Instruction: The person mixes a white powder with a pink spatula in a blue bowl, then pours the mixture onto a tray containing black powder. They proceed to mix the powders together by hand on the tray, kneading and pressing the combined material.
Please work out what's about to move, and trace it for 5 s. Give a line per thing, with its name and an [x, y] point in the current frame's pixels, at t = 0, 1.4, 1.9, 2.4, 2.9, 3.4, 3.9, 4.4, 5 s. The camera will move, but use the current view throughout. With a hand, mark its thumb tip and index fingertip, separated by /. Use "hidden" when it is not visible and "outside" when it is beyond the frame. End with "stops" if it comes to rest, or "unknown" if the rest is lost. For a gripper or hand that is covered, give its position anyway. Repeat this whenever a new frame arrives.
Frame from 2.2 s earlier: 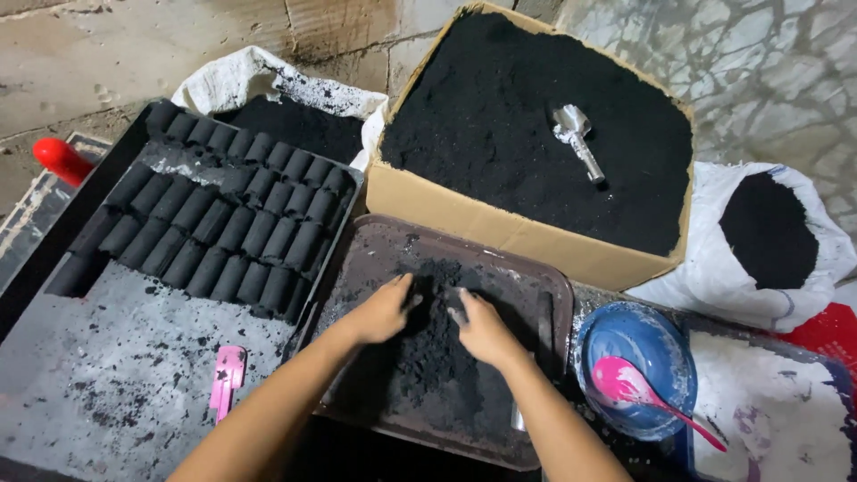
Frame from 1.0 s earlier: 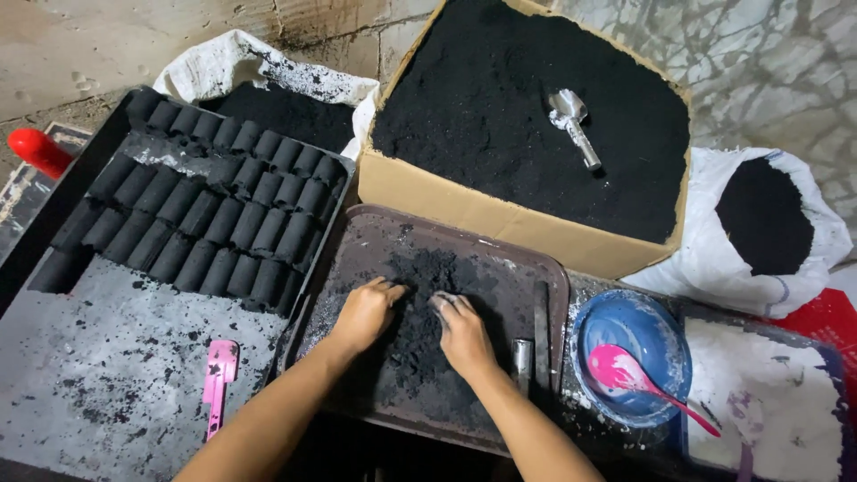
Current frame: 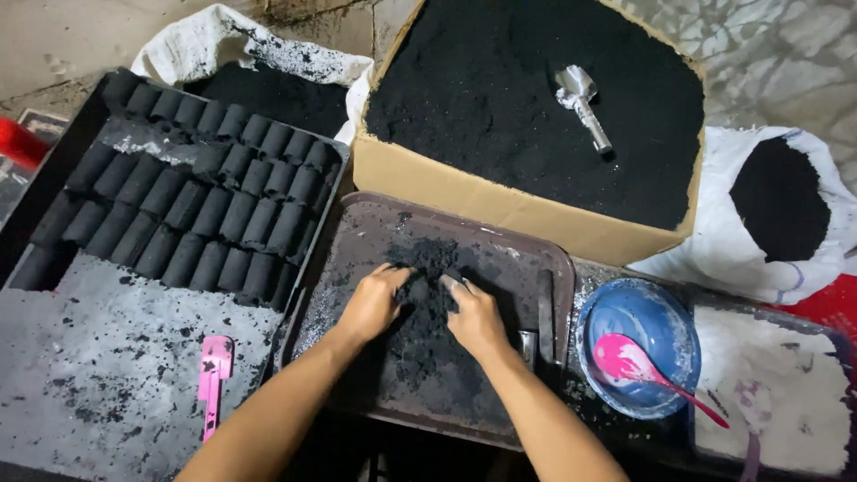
black charcoal mixture: [423, 308] [416, 308] [412, 310] [404, 315] [431, 304] [420, 315] [417, 305] [429, 295] [428, 292]
left hand: [399, 299]/[415, 275] [391, 327]/[412, 301] [378, 317]/[392, 267] [409, 340]/[394, 270] [428, 361]/[409, 266] [402, 316]/[415, 280] [397, 337]/[417, 288] [426, 310]/[424, 269] [428, 288]/[424, 281]
right hand: [452, 308]/[441, 279] [421, 343]/[419, 294] [438, 306]/[421, 274] [396, 295]/[408, 267] [444, 327]/[481, 302] [429, 305]/[427, 277] [424, 335]/[425, 299] [433, 287]/[450, 267] [438, 278]/[446, 280]

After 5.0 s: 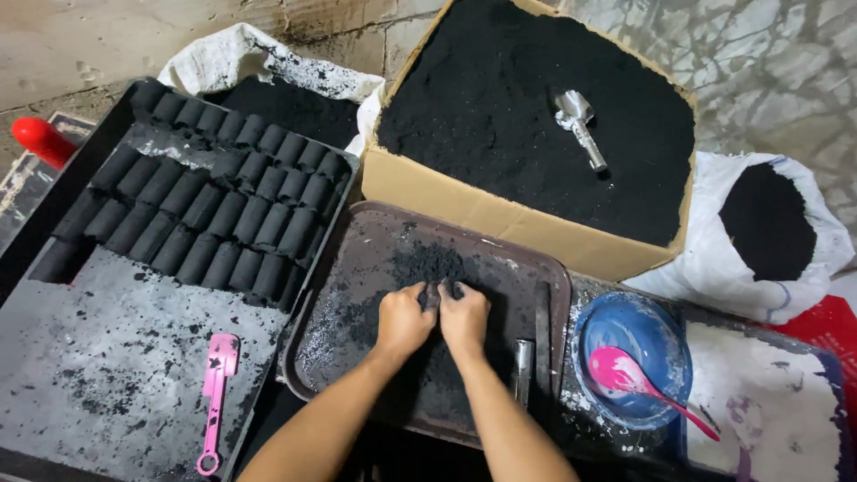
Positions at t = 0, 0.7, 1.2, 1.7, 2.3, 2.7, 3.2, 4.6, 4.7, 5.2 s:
black charcoal mixture: [431, 297] [423, 304] [418, 311] [433, 283] [433, 308] [433, 312] [425, 325] [422, 297] [421, 295] [426, 301]
left hand: [432, 293]/[428, 286] [403, 298]/[402, 290] [392, 321]/[419, 280] [436, 329]/[417, 292] [452, 266]/[440, 244] [429, 322]/[414, 266] [413, 378]/[426, 286] [397, 329]/[420, 281] [397, 328]/[419, 280] [402, 391]/[398, 299]
right hand: [441, 284]/[448, 287] [432, 304]/[435, 296] [427, 329]/[423, 294] [439, 322]/[461, 296] [445, 271]/[444, 247] [463, 294]/[472, 269] [426, 368]/[430, 288] [441, 329]/[430, 287] [440, 329]/[428, 287] [413, 388]/[408, 346]

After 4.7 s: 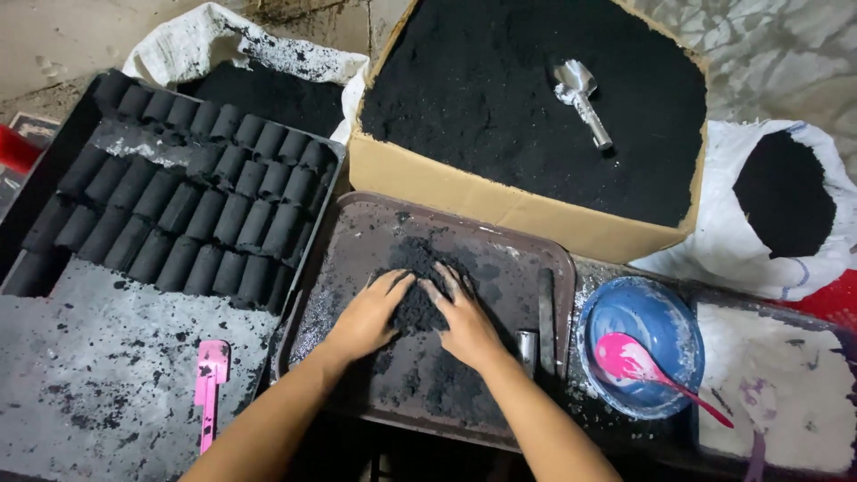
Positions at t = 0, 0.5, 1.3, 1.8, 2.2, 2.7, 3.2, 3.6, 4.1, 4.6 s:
black charcoal mixture: [416, 292] [421, 299] [416, 300] [422, 289] [422, 278] [422, 291] [424, 295] [423, 293] [420, 307] [422, 314]
left hand: [393, 328]/[414, 276] [401, 394]/[393, 298] [365, 374]/[366, 296] [394, 353]/[371, 286] [420, 288]/[390, 245] [422, 244]/[419, 227] [425, 274]/[419, 253] [431, 319]/[390, 265] [430, 352]/[393, 271] [398, 328]/[413, 275]
right hand: [438, 326]/[423, 283] [411, 391]/[405, 347] [406, 383]/[426, 327] [441, 330]/[477, 292] [443, 280]/[454, 254] [429, 254]/[421, 237] [426, 280]/[433, 266] [436, 250]/[436, 225] [416, 290]/[407, 252] [450, 326]/[420, 285]

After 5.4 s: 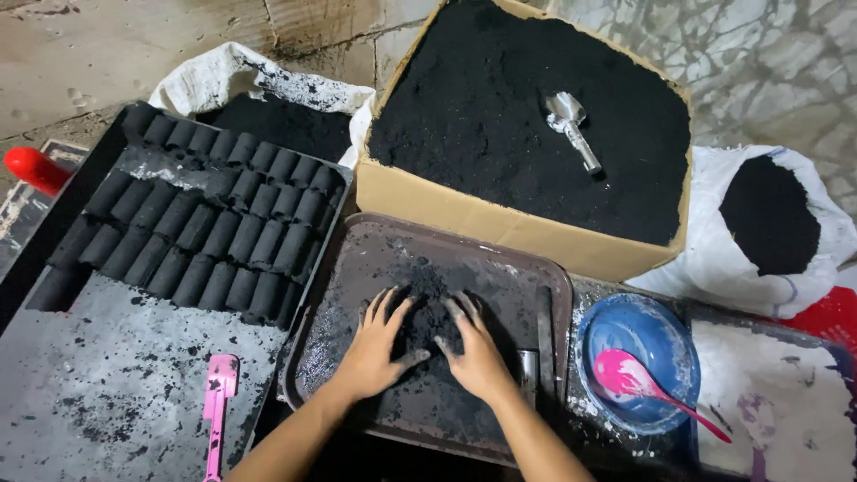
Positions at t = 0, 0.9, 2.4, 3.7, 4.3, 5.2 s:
left hand: [430, 353]/[412, 298] [394, 353]/[411, 298] [389, 374]/[427, 313] [406, 378]/[413, 302] [413, 366]/[429, 302] [416, 316]/[413, 278]
right hand: [436, 338]/[444, 300] [463, 332]/[455, 307] [440, 379]/[436, 326] [426, 328]/[421, 298] [422, 365]/[434, 298] [443, 307]/[451, 285]

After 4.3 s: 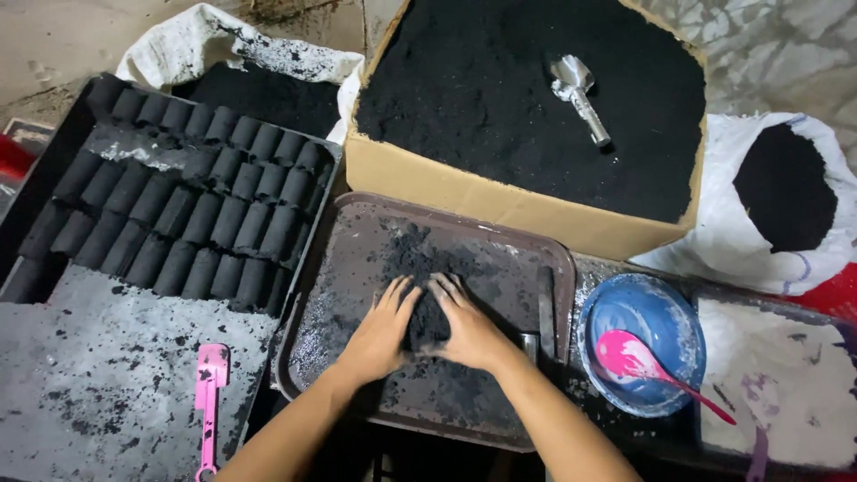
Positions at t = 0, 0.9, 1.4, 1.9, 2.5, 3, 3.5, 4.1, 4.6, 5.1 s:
left hand: [408, 356]/[423, 289] [409, 305]/[405, 264] [425, 285]/[420, 273] [391, 301]/[394, 278] [389, 305]/[396, 279] [395, 298]/[391, 294] [390, 300]/[409, 271] [399, 324]/[403, 285] [425, 299]/[409, 256] [422, 258]/[413, 238]
right hand: [417, 354]/[428, 284] [438, 293]/[447, 270] [434, 282]/[436, 283] [434, 293]/[443, 284] [443, 313]/[443, 287] [436, 311]/[437, 291] [439, 301]/[434, 278] [428, 317]/[427, 291] [427, 283]/[438, 265] [424, 269]/[429, 248]

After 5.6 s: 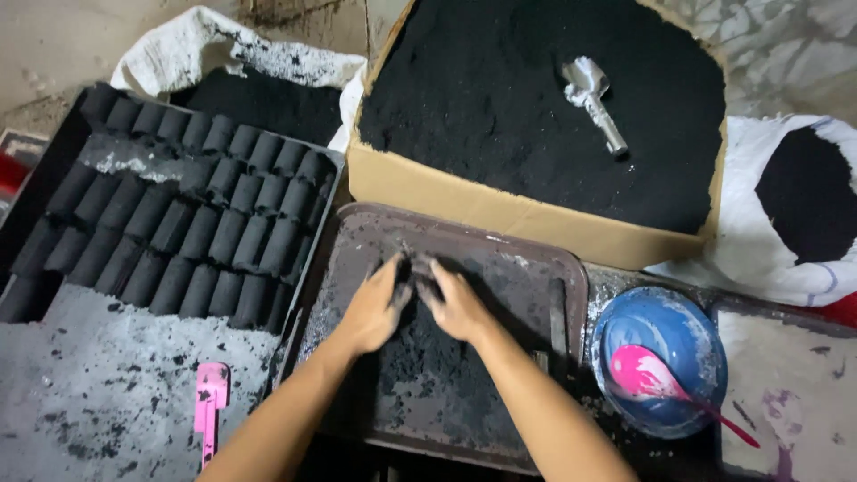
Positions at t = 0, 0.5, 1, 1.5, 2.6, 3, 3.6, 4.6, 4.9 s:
black charcoal mixture: [419, 332] [423, 328] [427, 311] [428, 327] [422, 326] [431, 326] [422, 312] [427, 304] [427, 319]
left hand: [406, 284]/[406, 256] [394, 361]/[421, 291] [396, 318]/[418, 277] [404, 307]/[424, 294] [393, 327]/[402, 301] [409, 355]/[414, 327] [424, 340]/[407, 293] [417, 341]/[386, 305] [405, 346]/[368, 314]
right hand: [414, 292]/[420, 261] [437, 364]/[423, 307] [458, 318]/[440, 283] [448, 345]/[440, 326] [451, 339]/[439, 312] [445, 364]/[452, 326] [436, 321]/[439, 288] [446, 341]/[464, 314] [485, 349]/[513, 330]

